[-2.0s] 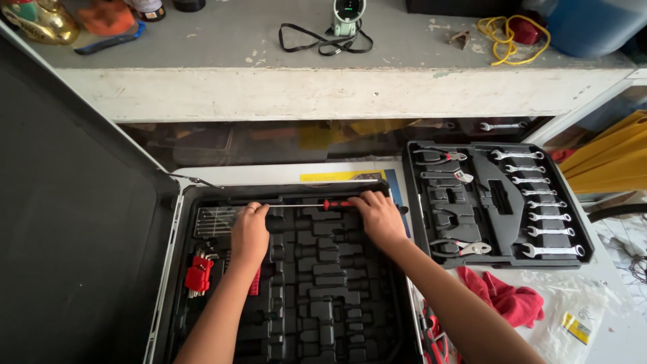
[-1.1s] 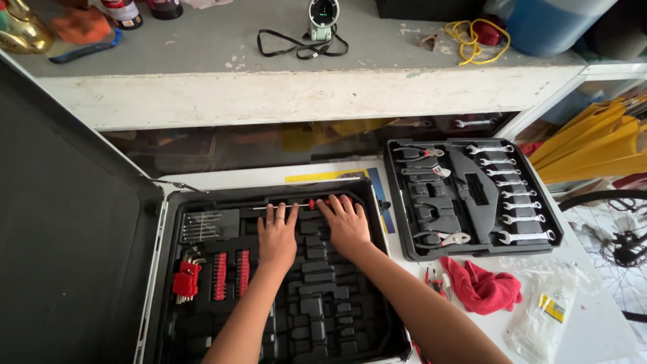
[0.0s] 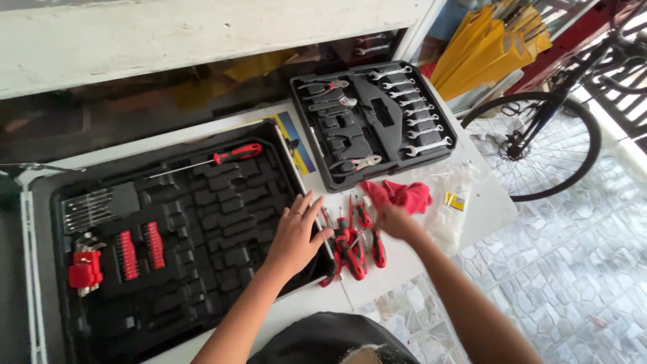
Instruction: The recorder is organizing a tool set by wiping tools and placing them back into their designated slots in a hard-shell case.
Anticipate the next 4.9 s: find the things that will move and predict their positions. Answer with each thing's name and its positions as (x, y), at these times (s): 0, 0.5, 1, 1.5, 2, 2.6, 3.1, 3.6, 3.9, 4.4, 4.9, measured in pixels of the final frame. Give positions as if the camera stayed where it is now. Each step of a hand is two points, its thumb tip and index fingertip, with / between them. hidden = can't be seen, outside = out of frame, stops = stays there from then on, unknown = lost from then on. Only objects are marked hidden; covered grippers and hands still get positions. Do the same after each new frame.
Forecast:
large red-and-black screwdriver: (376, 237) (392, 240) (346, 226) (297, 245) (307, 215) (263, 228) (272, 240) (234, 238) (233, 209) (206, 189) (196, 166)
red-and-black flathead screwdriver: hidden hidden hidden hidden hidden (358, 224) (356, 215) (287, 220) (290, 176) (262, 188) (284, 151)
left hand: (331, 231)/(320, 198) (338, 232)/(327, 202) (346, 205)/(348, 204) (267, 189)/(277, 204) (297, 201)/(305, 203) (255, 222)/(267, 217) (267, 221)/(274, 226) (219, 229)/(225, 220) (182, 221)/(193, 214) (225, 200)/(208, 178) (184, 175)/(187, 163)
right hand: (373, 223)/(383, 218) (405, 252)/(399, 254) (368, 260)/(351, 242) (311, 282)/(308, 267) (363, 212)/(350, 211) (377, 243)/(372, 252) (360, 251)/(345, 223) (279, 261)/(279, 238) (278, 205)/(276, 193) (249, 221)/(252, 206) (275, 159)/(275, 164)

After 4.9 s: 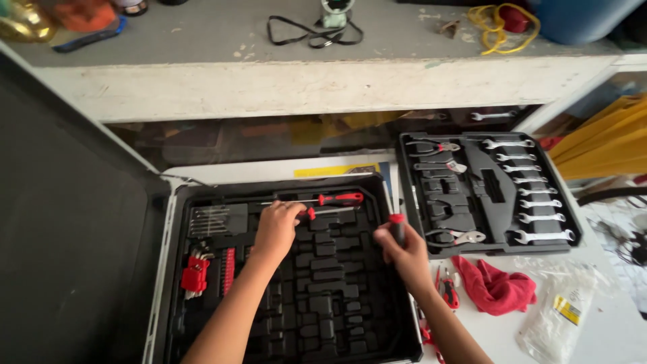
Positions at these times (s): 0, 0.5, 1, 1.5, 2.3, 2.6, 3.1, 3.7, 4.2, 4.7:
large red-and-black screwdriver: (309, 213) (308, 215) (302, 216) (303, 219) stops
red-and-black flathead screwdriver: (396, 219) (349, 212) (344, 217) (362, 203) (373, 198) (332, 233) stops
left hand: (297, 219)/(303, 209) (290, 222)/(304, 210) (287, 221)/(301, 209) (328, 241)/(331, 219) (320, 232)/(320, 208) (288, 237)/(285, 229) (283, 241)/(283, 240) (287, 244)/(289, 241) (334, 258)/(324, 234) (322, 253)/(301, 222)
right hand: (387, 227)/(383, 229) (347, 226)/(355, 210) (345, 234)/(351, 217) (354, 224)/(360, 212) (383, 210)/(376, 204) (351, 244)/(345, 224) (351, 246)/(349, 231) (357, 246)/(352, 232) (348, 251)/(344, 230) (324, 246)/(332, 222)

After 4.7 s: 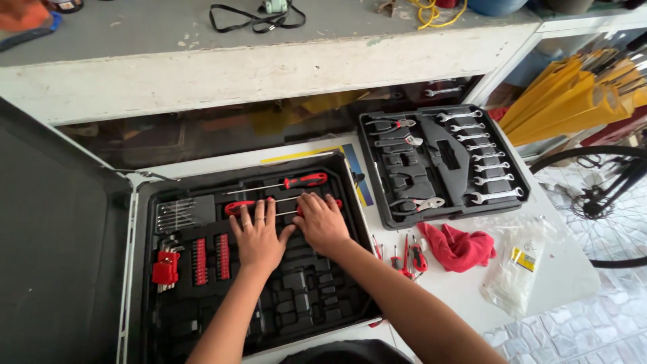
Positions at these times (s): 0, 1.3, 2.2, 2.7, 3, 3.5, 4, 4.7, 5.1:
medium red-and-black screwdriver: hidden hidden (423, 274) (338, 244) (332, 237) (320, 200) (299, 233) (305, 232) (305, 232)
left hand: (293, 227)/(270, 200) (408, 295)/(406, 284) (424, 287)/(420, 275) (302, 264)/(316, 259) (300, 258)/(306, 247) (295, 271)/(290, 256) (272, 247)/(266, 232) (274, 240)/(273, 242) (275, 239)/(275, 239)
right hand: (295, 219)/(300, 197) (407, 315)/(416, 310) (417, 291)/(417, 292) (414, 281)/(416, 284) (404, 255)/(402, 250) (327, 218)/(329, 207) (316, 236)/(314, 224) (325, 238)/(316, 228) (326, 240)/(317, 226)

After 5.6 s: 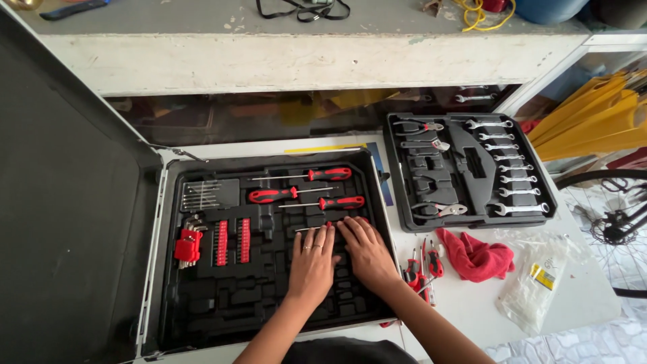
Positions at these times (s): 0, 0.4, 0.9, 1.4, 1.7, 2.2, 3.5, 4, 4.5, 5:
medium red-and-black flathead screwdriver: hidden hidden hidden (417, 312) (418, 309) (465, 286) (470, 261) (501, 256) (485, 253) (464, 250)
red cloth: (476, 257) (476, 257) (476, 257) (476, 257) (476, 257) (476, 257) (469, 255) (478, 232) (442, 230) (413, 229)
left hand: (338, 256)/(330, 227) (338, 252)/(329, 222) (345, 256)/(336, 225) (403, 282)/(398, 253) (414, 294)/(409, 264) (420, 304)/(402, 258) (397, 252)/(405, 268) (446, 250)/(449, 254) (441, 257)/(431, 255) (402, 243)/(412, 247)
right hand: (348, 248)/(341, 221) (347, 249)/(339, 222) (353, 253)/(347, 223) (422, 294)/(435, 284) (427, 279)/(428, 282) (448, 234)/(447, 234) (477, 275)/(479, 265) (501, 226)/(507, 218) (449, 207)/(457, 205) (418, 200)/(419, 194)

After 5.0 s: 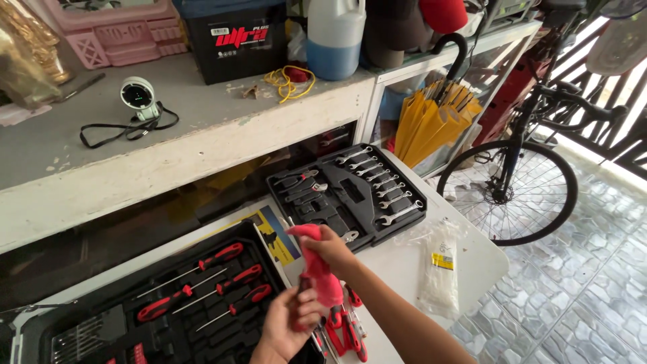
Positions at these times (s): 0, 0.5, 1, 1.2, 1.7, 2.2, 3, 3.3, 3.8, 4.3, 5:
medium red-and-black flathead screwdriver: (306, 278) (288, 273) (219, 267) (214, 277) (148, 325) (161, 318) (182, 314) (183, 325) (189, 321) (191, 318) (186, 318)
red cloth: (318, 265) (310, 252) (378, 279) stops
left hand: (298, 286)/(307, 286) (277, 268)/(292, 279) (215, 261)/(235, 259) (216, 275)/(227, 271) (152, 336)/(142, 321) (163, 342)/(148, 324) (159, 340)/(152, 321) (156, 351)/(155, 333) (171, 346)/(160, 328) (219, 335)/(200, 307) (182, 308)/(162, 291)
right hand: (303, 239)/(304, 233) (301, 218)/(300, 216) (360, 258)/(365, 251) (276, 250)/(275, 238) (194, 286)/(194, 289) (199, 278)/(201, 278) (232, 282)/(233, 280) (234, 294)/(235, 292) (239, 294)/(238, 292) (231, 316)/(221, 296) (227, 284)/(216, 268)

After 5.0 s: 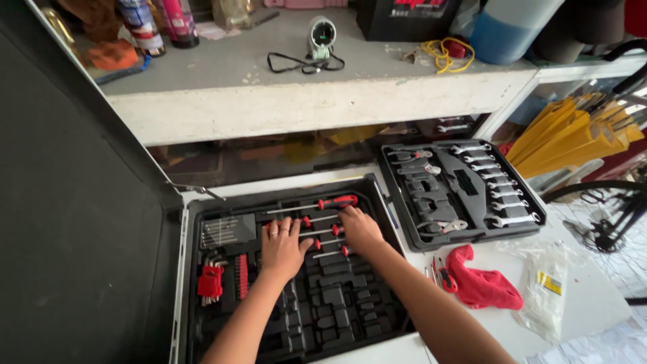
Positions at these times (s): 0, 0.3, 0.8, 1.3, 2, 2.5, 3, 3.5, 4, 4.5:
small red-and-black screwdriver: (447, 276) (447, 276) (447, 276) (447, 276) (447, 276) (447, 276) (447, 276) (447, 276) (447, 276) (458, 265)
left hand: (310, 239)/(296, 219) (284, 225)/(289, 220) (281, 230)/(284, 225) (285, 233)/(287, 226) (303, 251)/(286, 223) (311, 277)/(293, 242) (315, 294)/(286, 262) (323, 294)/(297, 267) (320, 294)/(295, 267) (315, 299)/(292, 273)
right hand: (346, 232)/(339, 216) (344, 223)/(341, 220) (343, 229)/(338, 219) (344, 232)/(340, 226) (335, 237)/(337, 216) (333, 265)/(342, 234) (330, 271)/(343, 234) (362, 266)/(367, 237) (425, 320)/(446, 312) (465, 285)/(460, 284)

